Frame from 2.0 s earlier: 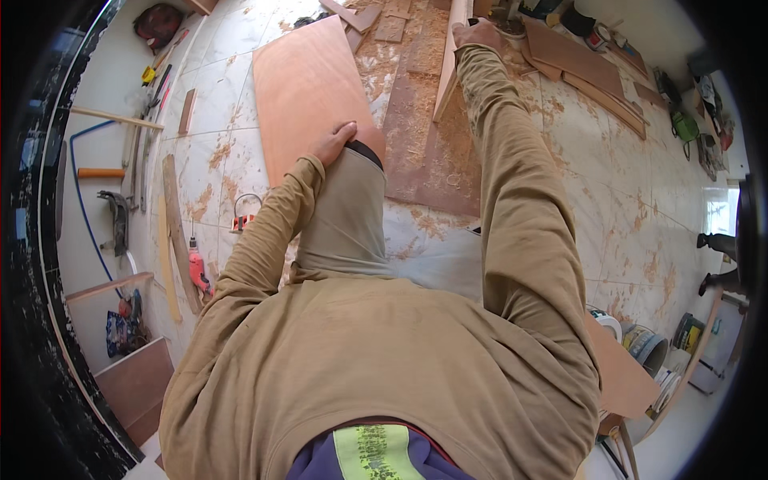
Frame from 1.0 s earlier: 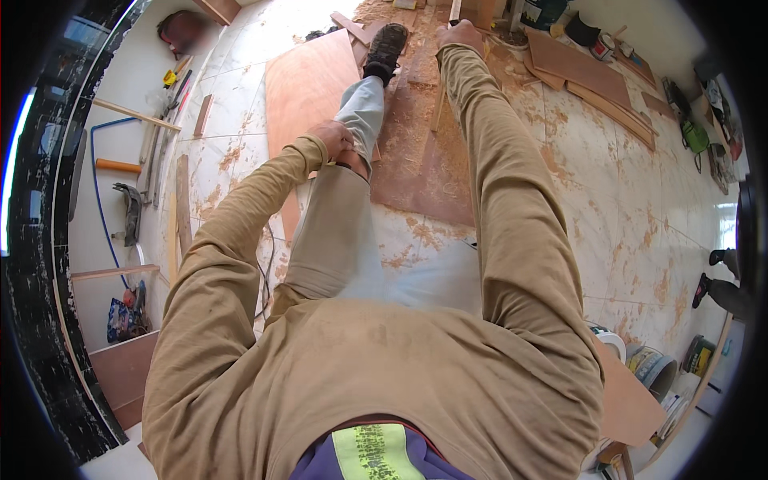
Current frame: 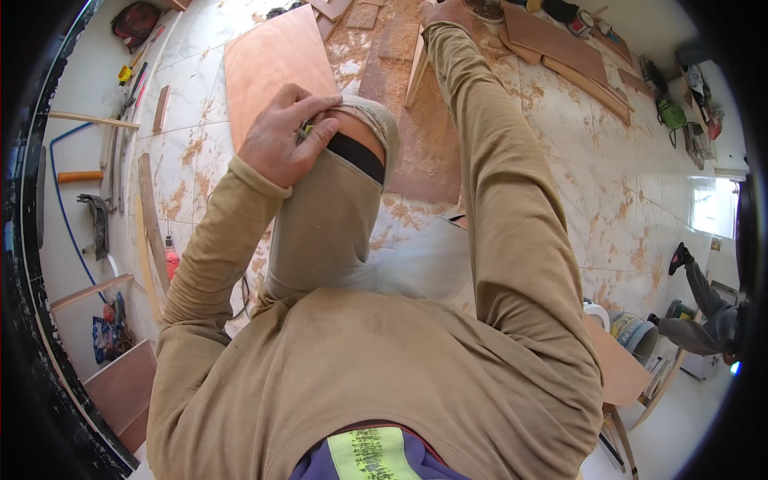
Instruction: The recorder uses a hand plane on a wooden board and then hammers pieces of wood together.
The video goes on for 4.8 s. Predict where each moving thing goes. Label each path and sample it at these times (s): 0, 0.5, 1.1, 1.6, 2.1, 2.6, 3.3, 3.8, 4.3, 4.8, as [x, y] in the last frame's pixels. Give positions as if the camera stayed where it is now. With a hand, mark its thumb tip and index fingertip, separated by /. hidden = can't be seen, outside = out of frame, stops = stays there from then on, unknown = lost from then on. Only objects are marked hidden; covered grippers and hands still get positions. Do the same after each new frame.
orange hand plane: hidden [449, 16] [449, 17] [482, 38] [443, 45] outside [439, 2] [438, 50] [451, 35] [450, 12]
large plywood board with a yellow face: [419, 58] [425, 30] outside [432, 29] outside outside outside stops
left hand: [332, 124]/[331, 104] [281, 154]/[283, 150] [418, 33]/[419, 19] [420, 11]/[421, 11] [458, 13]/[467, 14] outside [441, 79]/[415, 32] [405, 26]/[410, 6] [453, 4]/[463, 5] outside
right hand: [426, 4]/[441, 6] [433, 16]/[452, 19] [431, 20]/[444, 26] [486, 35]/[482, 51] [451, 75]/[452, 88] outside [457, 12]/[456, 25] [453, 78]/[454, 96] [463, 52]/[464, 65] [458, 20]/[459, 33]

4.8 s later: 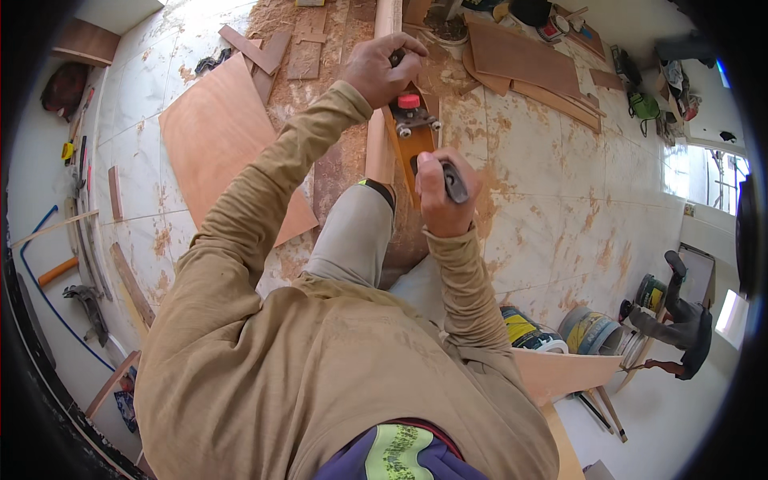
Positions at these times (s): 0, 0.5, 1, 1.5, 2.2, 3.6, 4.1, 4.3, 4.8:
orange hand plane: [412, 125] [486, 303] [391, 297] outside outside [518, 368] [533, 407] [539, 405] [522, 397]
large plywood board with a yellow face: [383, 102] [382, 88] [384, 71] [384, 70] [383, 61] [389, 35] [372, 44] [402, 80] [293, 147]
left hand: [417, 57]/[419, 50] [395, 164]/[359, 108] [403, 169]/[389, 111] [405, 174]/[386, 111] [407, 173]/[385, 111] [410, 61]/[366, 21] [378, 50]/[357, 31] [388, 65]/[374, 46] [235, 140]/[219, 123]
right hand: [424, 154]/[425, 169] [467, 292]/[461, 302] [414, 257]/[416, 267] [445, 2]/[437, 22] outside [516, 319]/[506, 329] [520, 337]/[509, 342] [517, 349]/[504, 353] [518, 333]/[507, 339]

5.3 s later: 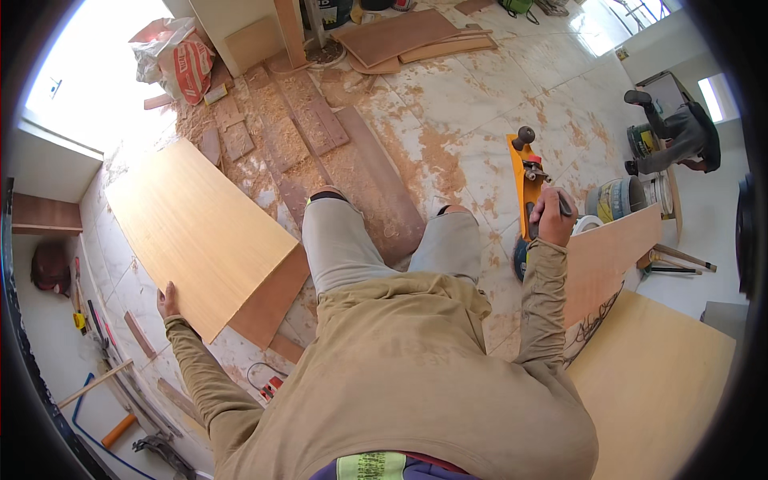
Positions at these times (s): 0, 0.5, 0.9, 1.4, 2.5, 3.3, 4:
orange hand plane: [528, 178] [554, 151] [510, 127] [463, 95] [454, 89] stops
large plywood board with a yellow face: [202, 234] [218, 242] stops
left hand: [171, 279]/[170, 275] [208, 303]/[205, 305] [174, 246]/[171, 241] [350, 83]/[338, 82] [326, 130]/[322, 121] [321, 176]/[277, 191] [264, 152]/[242, 159]
right hand: [548, 184]/[542, 198] [569, 151]/[567, 138] [501, 173]/[501, 157] [452, 140]/[451, 125] [418, 85]/[418, 85] [373, 156]/[357, 133] [394, 125]/[391, 121]

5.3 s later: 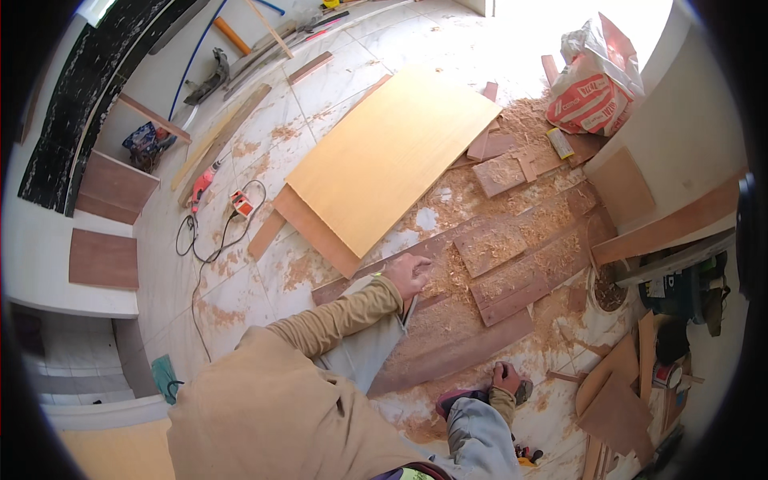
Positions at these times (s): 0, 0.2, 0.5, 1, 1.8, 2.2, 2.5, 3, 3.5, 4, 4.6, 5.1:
small plywood panel with a rounded corner: [610, 370] [610, 370] [610, 370] [610, 370] [618, 382] [586, 396] [595, 335] [596, 289] [603, 264] [616, 307] [592, 281] [569, 290]
left hand: [428, 278]/[429, 260] [398, 266]/[392, 254] [405, 280]/[389, 261] [383, 266]/[383, 256] [445, 309]/[451, 305] [449, 312]/[454, 309] [450, 312]/[456, 310] [453, 308]/[457, 306] [525, 282]/[537, 273] [544, 249]/[548, 246] [539, 256]/[542, 255] [556, 256]/[575, 238]
right hand: [497, 367]/[498, 366] [497, 347]/[500, 347] [501, 347]/[506, 349] [490, 340]/[498, 341] [591, 417]/[589, 414] [586, 436]/[586, 432] [622, 353]/[637, 342] [620, 296]/[632, 281] [625, 283]/[634, 283] [638, 344]/[643, 345] [605, 349]/[600, 343] [597, 341]/[583, 341]

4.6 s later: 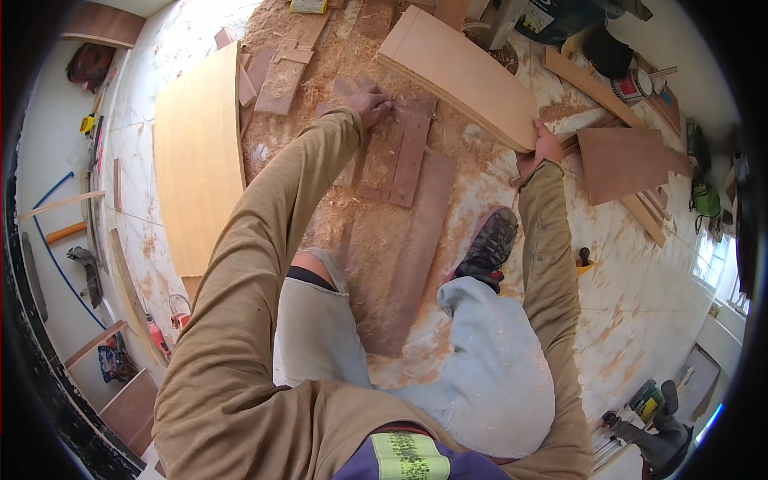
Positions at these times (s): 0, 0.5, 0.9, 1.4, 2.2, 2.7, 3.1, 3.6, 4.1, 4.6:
small plywood panel with a rounded corner: [460, 77] [440, 107] [452, 105] [458, 104] [373, 86] [433, 104] [447, 105] [445, 114] [438, 162] [436, 162]
left hand: [392, 107]/[396, 103] [390, 95]/[391, 63] [399, 100]/[401, 89] [395, 105]/[397, 93] [312, 90]/[317, 79] [378, 92]/[376, 79] [379, 94]/[378, 85] [390, 114]/[391, 104] [367, 130]/[387, 124] [337, 270]/[344, 258]
right hand: [542, 120]/[533, 118] [524, 120]/[512, 132] [541, 113]/[528, 135] [540, 118]/[535, 126] [428, 94]/[432, 74] [497, 130]/[505, 114] [517, 127]/[518, 112] [505, 138]/[509, 122] [485, 213]/[477, 193] [476, 228]/[472, 224]

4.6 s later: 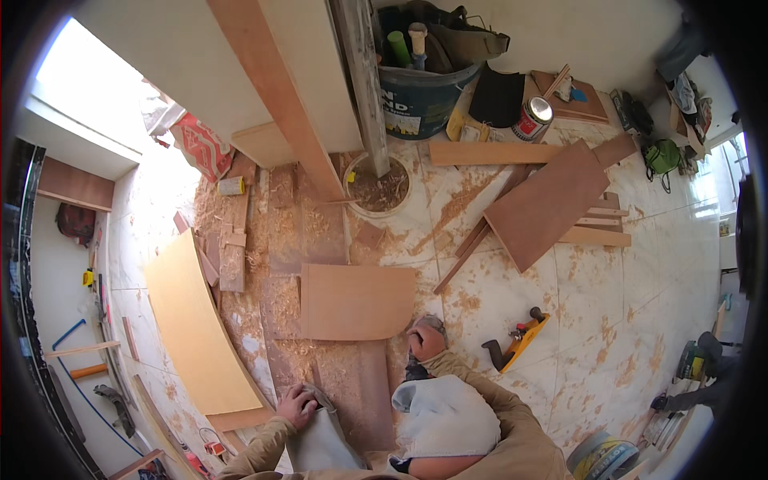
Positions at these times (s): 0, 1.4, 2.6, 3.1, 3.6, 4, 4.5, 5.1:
right hand: [413, 335]/[410, 333] [530, 249]/[538, 232] [421, 354]/[428, 343] [424, 350]/[426, 345] stops

